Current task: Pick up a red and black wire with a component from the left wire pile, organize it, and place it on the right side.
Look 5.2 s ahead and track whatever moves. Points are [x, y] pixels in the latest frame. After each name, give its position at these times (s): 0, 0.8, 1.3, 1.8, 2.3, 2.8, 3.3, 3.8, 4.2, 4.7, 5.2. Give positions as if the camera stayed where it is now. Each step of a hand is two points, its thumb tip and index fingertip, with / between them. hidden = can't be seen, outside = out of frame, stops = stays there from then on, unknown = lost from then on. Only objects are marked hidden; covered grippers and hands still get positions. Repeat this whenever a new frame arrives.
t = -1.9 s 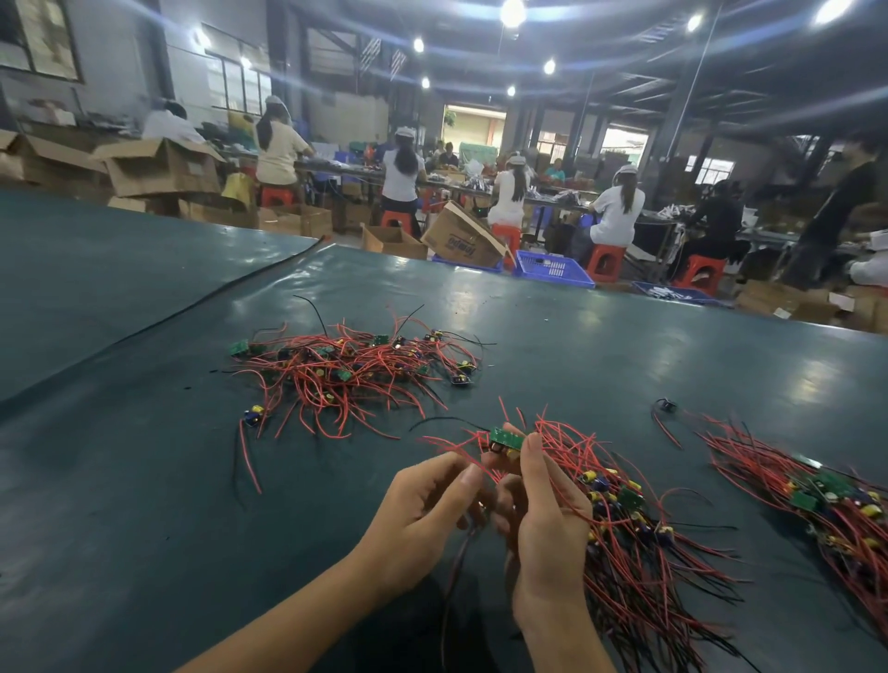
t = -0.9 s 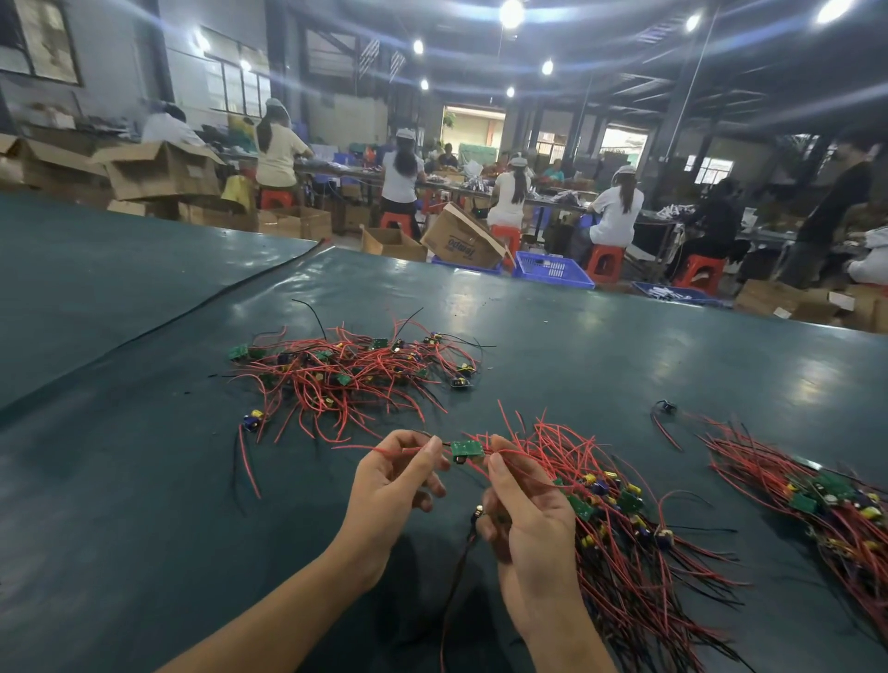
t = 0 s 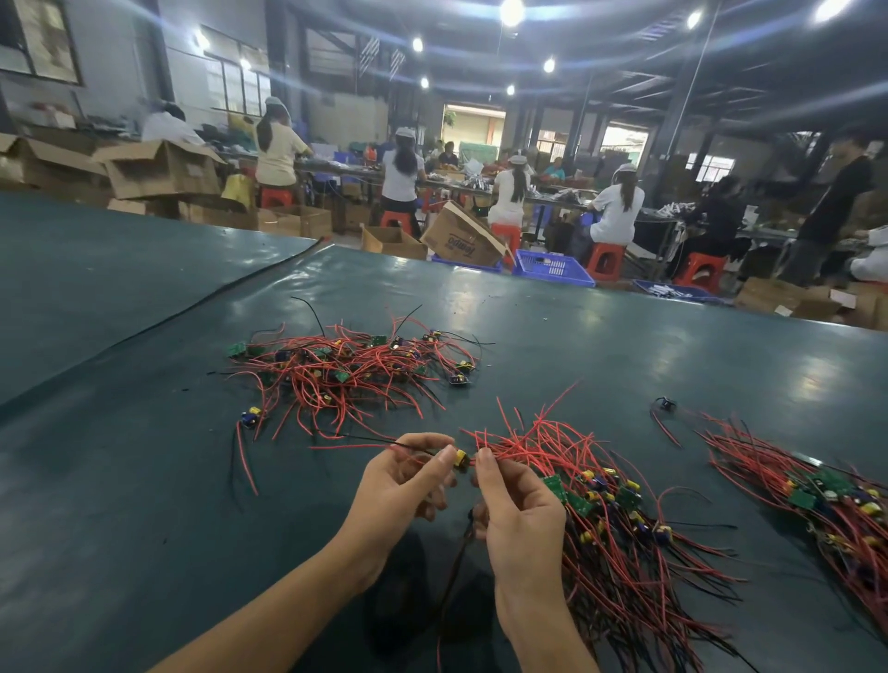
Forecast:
small circuit board with red and black wires: [459, 458] [467, 473] [471, 487] [464, 479] [476, 474] [464, 475] [429, 442] [463, 489] [473, 475] stops
left hand: [466, 457]/[460, 452] [470, 459]/[462, 518] [479, 472]/[463, 532] [467, 459]/[466, 519] [477, 462]/[466, 523] [467, 464]/[470, 493] [432, 434]/[460, 433] [480, 477]/[482, 457] [475, 493]/[482, 473] [468, 462]/[476, 496] [473, 462]/[481, 491]
right hand: [479, 450]/[469, 466] [470, 459]/[453, 467] [519, 445]/[504, 457] [547, 437]/[534, 452] [482, 449]/[461, 461] [566, 437]/[539, 443] [617, 445]/[540, 433] [462, 460]/[434, 470] [475, 460]/[470, 470] [472, 456]/[466, 471] [477, 456]/[469, 457]

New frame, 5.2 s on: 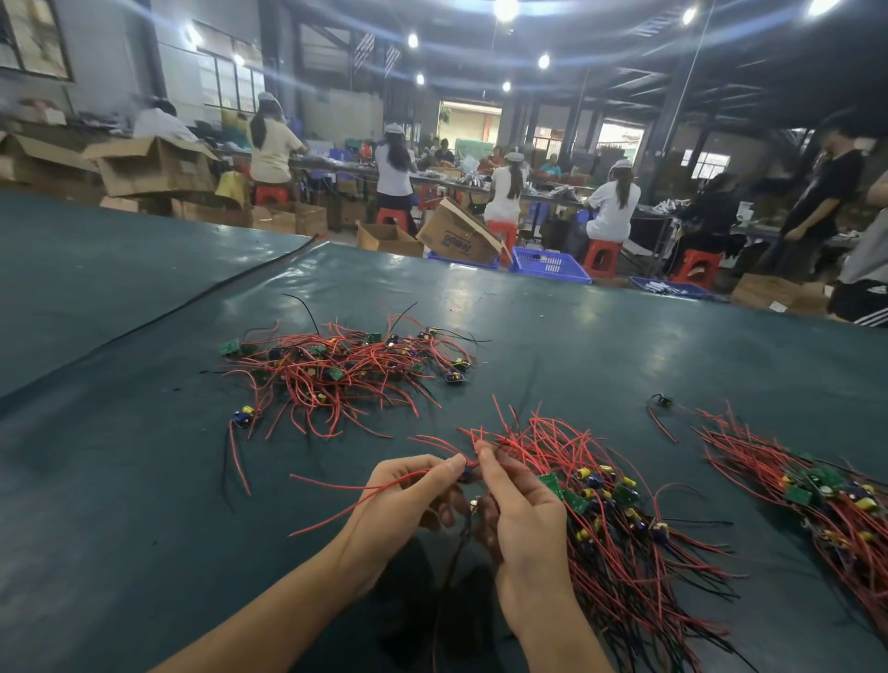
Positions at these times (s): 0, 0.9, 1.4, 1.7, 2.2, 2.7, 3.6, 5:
small circuit board with red and black wires: [466, 473] [457, 476] [462, 471] [459, 466] [467, 470] [453, 463] [551, 486] hidden
left hand: [470, 461]/[477, 490] [481, 479]/[471, 502] [469, 460]/[470, 493] [463, 459]/[468, 483] [473, 462]/[472, 497] [454, 443]/[467, 481] [351, 443]/[334, 404] [434, 462]/[429, 497]
right hand: [474, 454]/[465, 455] [472, 455]/[461, 466] [519, 446]/[496, 446] [551, 438]/[527, 446] [495, 442]/[485, 443] [516, 431]/[504, 482] [586, 449]/[542, 445] [481, 445]/[456, 462]

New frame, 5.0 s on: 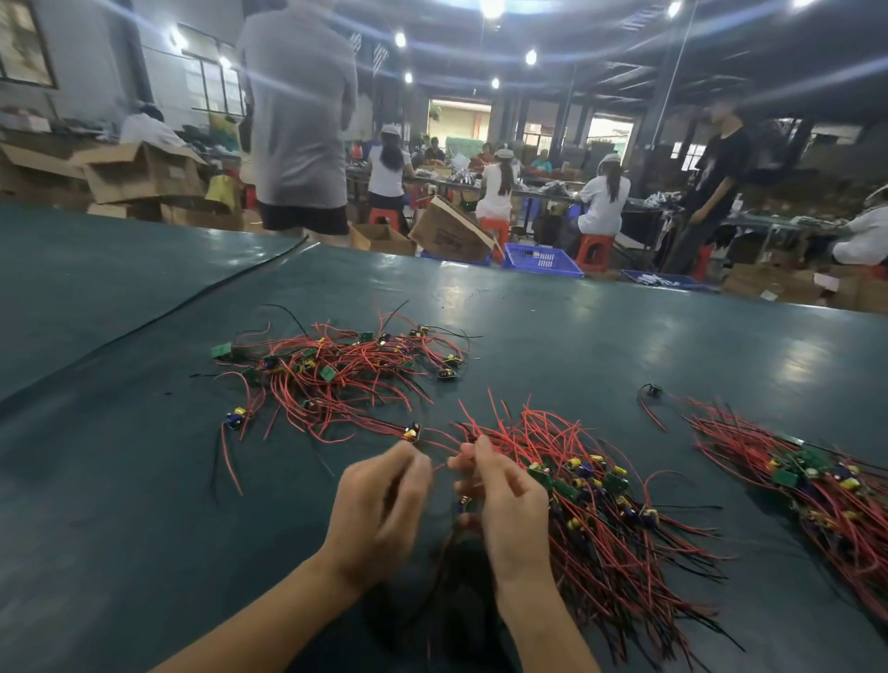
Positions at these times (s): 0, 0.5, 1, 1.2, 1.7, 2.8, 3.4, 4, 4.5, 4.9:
small circuit board with red and black wires: [433, 452] [431, 427] [427, 456] [417, 451] [440, 474] [436, 472] [444, 469] [441, 473] stops
left hand: [425, 454]/[421, 489] [445, 468]/[430, 464] [434, 474]/[444, 435] [439, 457]/[432, 440] [465, 488]/[454, 478] [419, 441]/[425, 469] [447, 454]/[459, 493] [445, 453]/[463, 481] [452, 455]/[455, 490] [450, 453]/[433, 488]
right hand: [471, 437]/[448, 454] [490, 430]/[441, 447] [531, 429]/[475, 453] [545, 424]/[507, 413] [444, 455]/[437, 467] [494, 437]/[469, 459] [451, 445]/[430, 461] [455, 450]/[421, 464] [475, 437]/[445, 453] [526, 431]/[509, 437]

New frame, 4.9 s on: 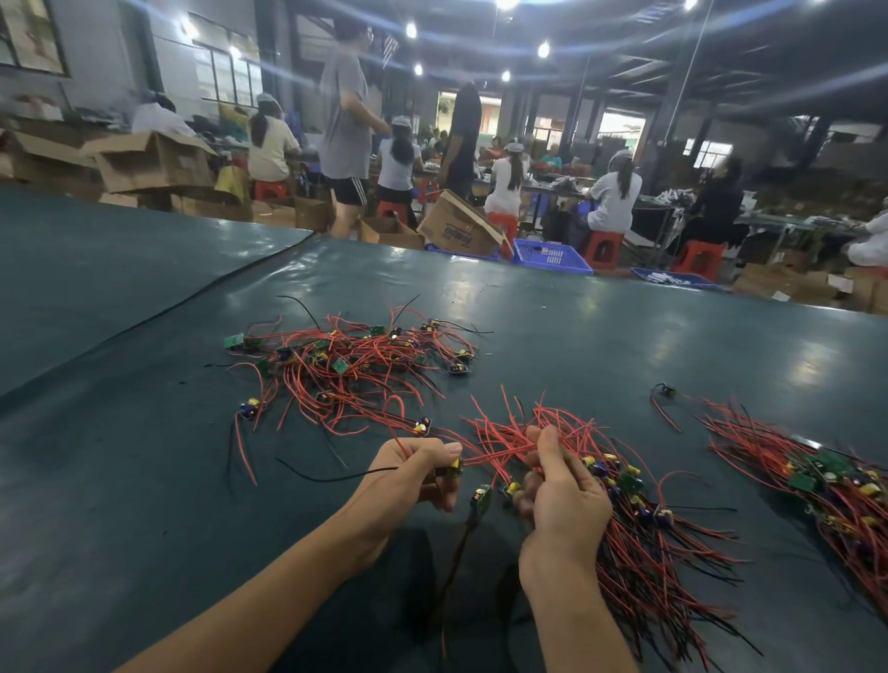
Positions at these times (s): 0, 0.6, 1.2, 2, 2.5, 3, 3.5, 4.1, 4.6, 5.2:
small circuit board with red and black wires: [452, 466] [455, 450] [454, 469] [418, 428] [441, 470] [470, 454] [474, 462] [470, 480] [472, 489] [443, 474]
left hand: [467, 448]/[450, 483] [460, 433]/[471, 476] [469, 454]/[454, 487] [418, 405]/[435, 443] [443, 426]/[435, 495] [456, 472]/[462, 511] [480, 448]/[476, 494] [484, 455]/[483, 514] [487, 467]/[480, 521] [463, 456]/[442, 502]
right hand: [543, 429]/[526, 434] [463, 436]/[444, 445] [555, 430]/[547, 439] [583, 417]/[508, 424] [445, 447]/[431, 475] [481, 437]/[468, 451] [483, 438]/[473, 444] [539, 429]/[537, 443] [522, 432]/[493, 441] [563, 423]/[535, 428]

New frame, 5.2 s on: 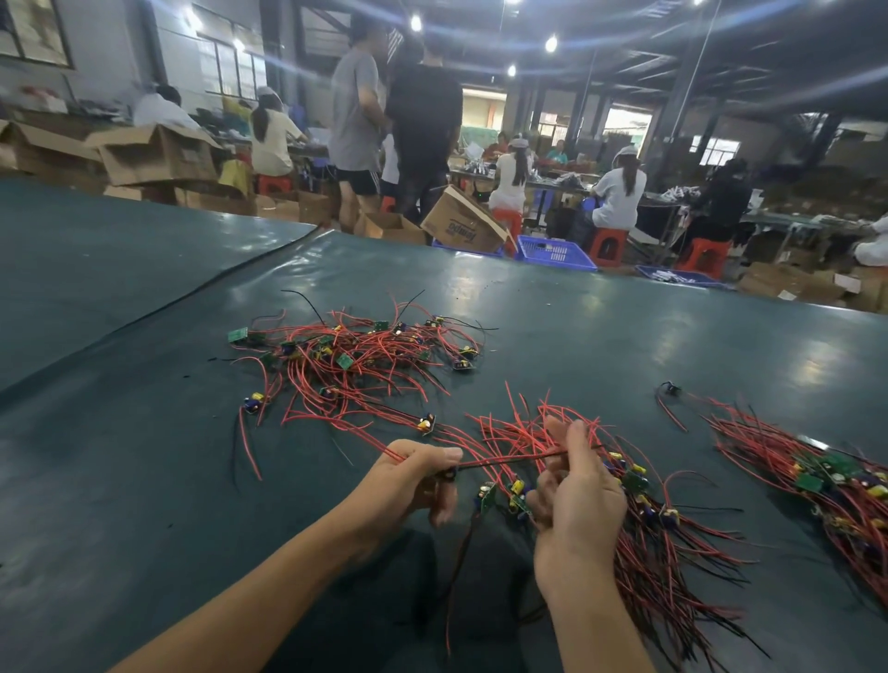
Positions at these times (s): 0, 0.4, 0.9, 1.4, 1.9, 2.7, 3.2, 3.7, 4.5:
small circuit board with red and black wires: [447, 472] [444, 472] [540, 439] [572, 450] hidden hidden hidden hidden hidden
small circuit board with red and black wires: [425, 425] [425, 425] [425, 425] [414, 454] [436, 470] [476, 466] [456, 471] [464, 462] [471, 470]
left hand: [468, 454]/[446, 500] [479, 447]/[471, 489] [435, 434]/[434, 447] [406, 447]/[410, 432] [450, 478]/[427, 469] [457, 465]/[450, 462] [460, 437]/[470, 468] [447, 430]/[464, 452] [475, 450]/[465, 501]
right hand: [568, 422]/[540, 426] [468, 436]/[426, 474] [570, 440]/[532, 472] [584, 449]/[549, 441] [547, 440]/[536, 443] [490, 434]/[462, 442] [463, 443]/[436, 454] [492, 436]/[459, 449] [476, 447]/[455, 481]

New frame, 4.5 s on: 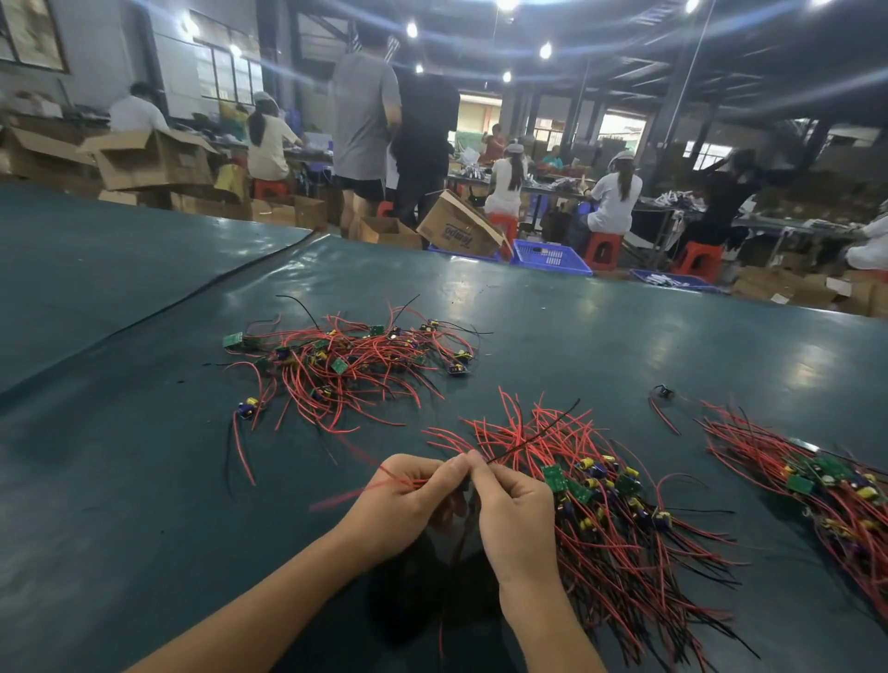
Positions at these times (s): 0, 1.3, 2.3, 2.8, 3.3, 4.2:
small circuit board with red and black wires: [463, 473] [450, 462] [440, 454] [468, 473] [464, 470] [459, 477]
left hand: [468, 454]/[459, 505] [454, 438]/[464, 491] [443, 439]/[458, 482] [484, 497]/[487, 500] [468, 436]/[486, 501] [469, 451]/[470, 512]
right hand: [469, 450]/[448, 484] [559, 428]/[527, 433] [469, 437]/[443, 479] [486, 439]/[460, 458] [477, 443]/[448, 465] [556, 427]/[524, 431]

